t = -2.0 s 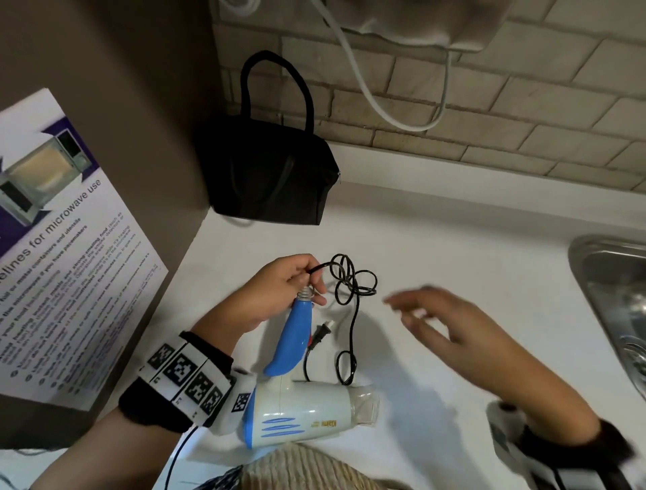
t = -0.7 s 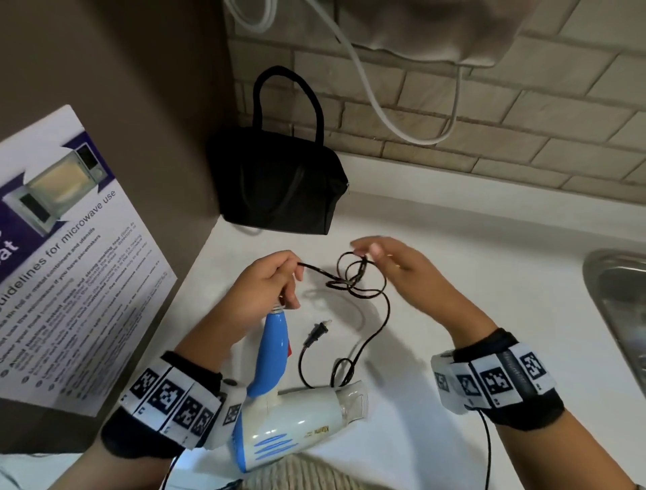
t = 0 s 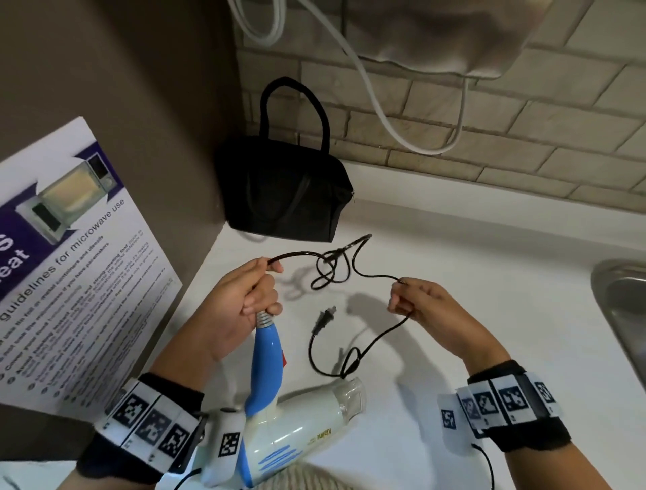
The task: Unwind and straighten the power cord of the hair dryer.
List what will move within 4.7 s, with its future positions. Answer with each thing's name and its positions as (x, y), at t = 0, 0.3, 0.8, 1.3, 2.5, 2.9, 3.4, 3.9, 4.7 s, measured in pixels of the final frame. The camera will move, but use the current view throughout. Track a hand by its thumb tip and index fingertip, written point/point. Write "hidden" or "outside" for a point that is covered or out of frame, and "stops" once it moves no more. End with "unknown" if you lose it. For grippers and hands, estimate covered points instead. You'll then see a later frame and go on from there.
white and blue hair dryer: (286, 426) (292, 427) (295, 432) (281, 429) (279, 429) (282, 434) (279, 440) stops
black hair dryer power cord: (348, 268) (346, 277) (350, 307) (374, 320) (327, 297) (349, 274) (353, 283) (335, 277) (320, 261)
left hand: (265, 262)/(281, 272) (299, 264)/(328, 278) (296, 275)/(301, 302) (295, 273)/(305, 278) (294, 242)/(306, 260) (278, 241)/(289, 269) (263, 235)/(280, 260) (304, 257)/(321, 277) (291, 230)/(306, 265)
right hand: (391, 287)/(387, 304) (387, 255)/(372, 223) (369, 295)/(352, 300) (364, 275)/(351, 294) (362, 318)/(346, 319) (373, 298)/(361, 308) (389, 302)/(379, 306) (345, 236)/(298, 233) (329, 255)/(341, 284)

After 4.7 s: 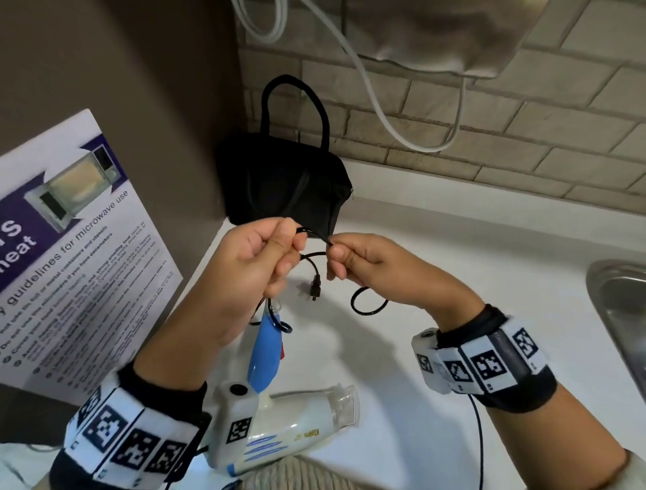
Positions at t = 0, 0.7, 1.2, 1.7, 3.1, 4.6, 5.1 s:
white and blue hair dryer: (280, 422) (280, 422) (280, 422) (280, 422) (260, 399) (268, 403) (268, 403)
black hair dryer power cord: (318, 253) (314, 303) (311, 267) (316, 264) (314, 253) (291, 269) (312, 283)
left hand: (291, 222)/(305, 254) (291, 235)/(305, 266) (252, 205)/(266, 246) (210, 187)/(224, 228) (158, 238)/(166, 246) (208, 260)/(208, 263) (183, 279)/(183, 271)
right hand: (328, 248)/(339, 276) (315, 229)/(311, 256) (324, 278)/(330, 297) (338, 289)/(342, 305) (396, 279)/(382, 278) (309, 279)/(316, 294) (367, 301)/(368, 311)

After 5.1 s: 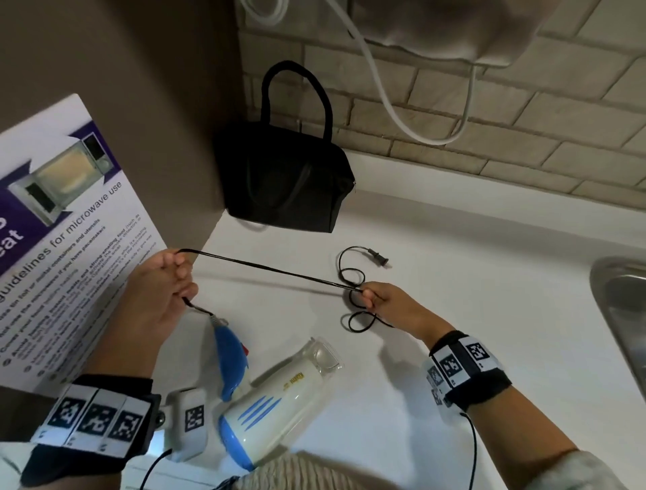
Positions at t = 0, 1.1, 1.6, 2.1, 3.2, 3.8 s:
black hair dryer power cord: (313, 279) (329, 250) (311, 257) (315, 242) (296, 234) (280, 296)
left hand: (180, 272)/(180, 265) (263, 252)/(283, 255) (279, 235)/(291, 258) (264, 240)/(283, 252) (148, 201)/(162, 211) (282, 233)/(296, 255)
right hand: (368, 296)/(369, 307) (355, 261)/(355, 282) (387, 218)/(335, 235) (376, 253)/(359, 266) (409, 282)/(393, 288) (314, 239)/(287, 209)

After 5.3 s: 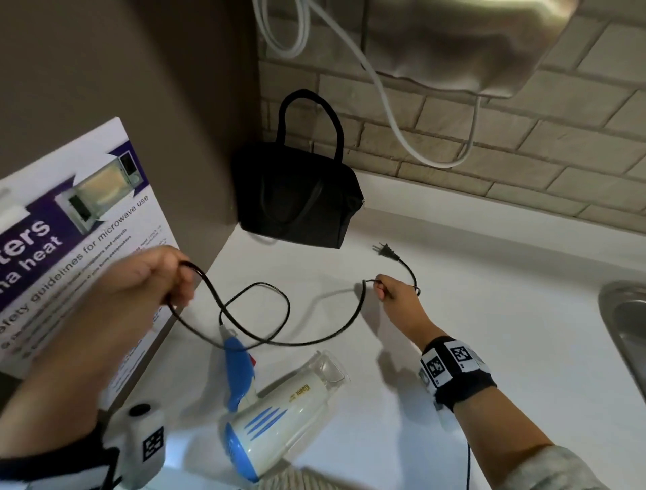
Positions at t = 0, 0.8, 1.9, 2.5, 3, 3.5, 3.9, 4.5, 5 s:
black hair dryer power cord: (278, 341) (227, 291) (305, 290) (314, 297) (310, 280) (319, 315) (335, 316) (309, 325) (315, 295)
left hand: (179, 255)/(197, 281) (309, 302)/(335, 285) (298, 265)/(299, 291) (305, 281)/(316, 276) (292, 258)/(304, 256) (323, 288)/(329, 289) (334, 286)/(323, 305) (318, 279)/(318, 271) (303, 266)/(302, 285)
right hand: (389, 297)/(383, 298) (349, 285)/(340, 298) (344, 285)/(335, 303) (364, 287)/(363, 310) (373, 290)/(373, 319) (349, 298)/(344, 299) (357, 269)/(340, 264) (338, 323)/(330, 282) (364, 306)/(356, 295)

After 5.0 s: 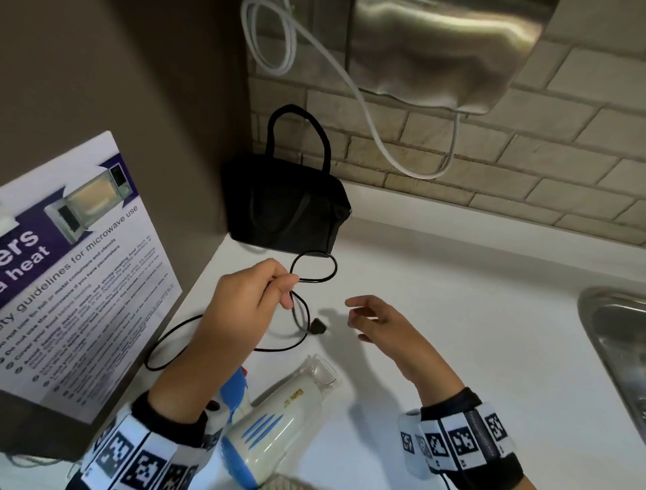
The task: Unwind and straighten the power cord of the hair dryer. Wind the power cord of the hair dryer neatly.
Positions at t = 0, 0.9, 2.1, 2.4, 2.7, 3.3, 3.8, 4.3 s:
white and blue hair dryer: (268, 419) (268, 419) (268, 419) (268, 419) (270, 421) (272, 424) (223, 438) (198, 437)
black hair dryer power cord: (303, 303) (275, 278) (288, 283) (268, 279) (258, 281) (288, 279) (268, 260) (324, 348)
left hand: (290, 274)/(289, 293) (190, 206)/(218, 232) (283, 302)/(289, 298) (243, 348)/(235, 364) (239, 341)/(215, 357) (255, 300)/(257, 306) (267, 281)/(276, 317) (264, 287)/(298, 269)
right hand: (352, 313)/(344, 303) (347, 296)/(355, 322) (398, 329)/(396, 346) (389, 334)/(390, 342) (387, 336)/(389, 338) (333, 358)/(326, 339) (277, 306)/(268, 287) (288, 303)/(279, 292)

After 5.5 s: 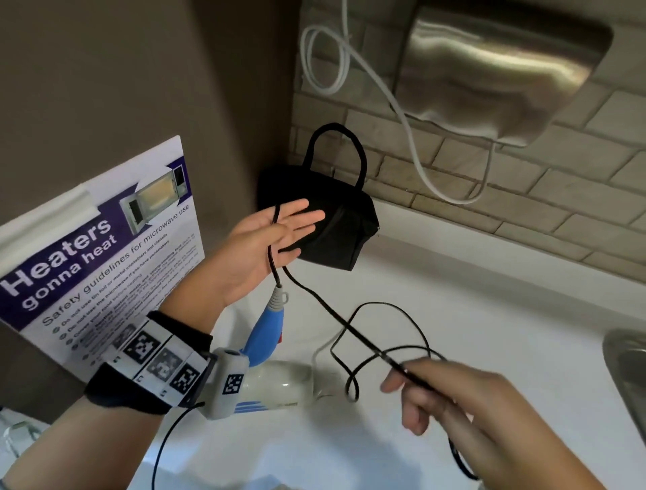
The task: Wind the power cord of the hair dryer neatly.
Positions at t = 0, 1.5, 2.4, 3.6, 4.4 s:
white and blue hair dryer: (265, 379) (273, 369) (272, 361) (287, 356) (304, 380)
black hair dryer power cord: (348, 325) (322, 297) (325, 286) (296, 299) (324, 300)
left hand: (289, 228)/(308, 204) (304, 236)/(317, 212) (270, 202)/(262, 186) (294, 218)/(300, 194) (342, 260)/(382, 278)
right hand: (404, 383)/(381, 408) (321, 314)/(312, 322) (373, 326)/(343, 333) (331, 343)/(333, 347) (329, 237)/(337, 250)

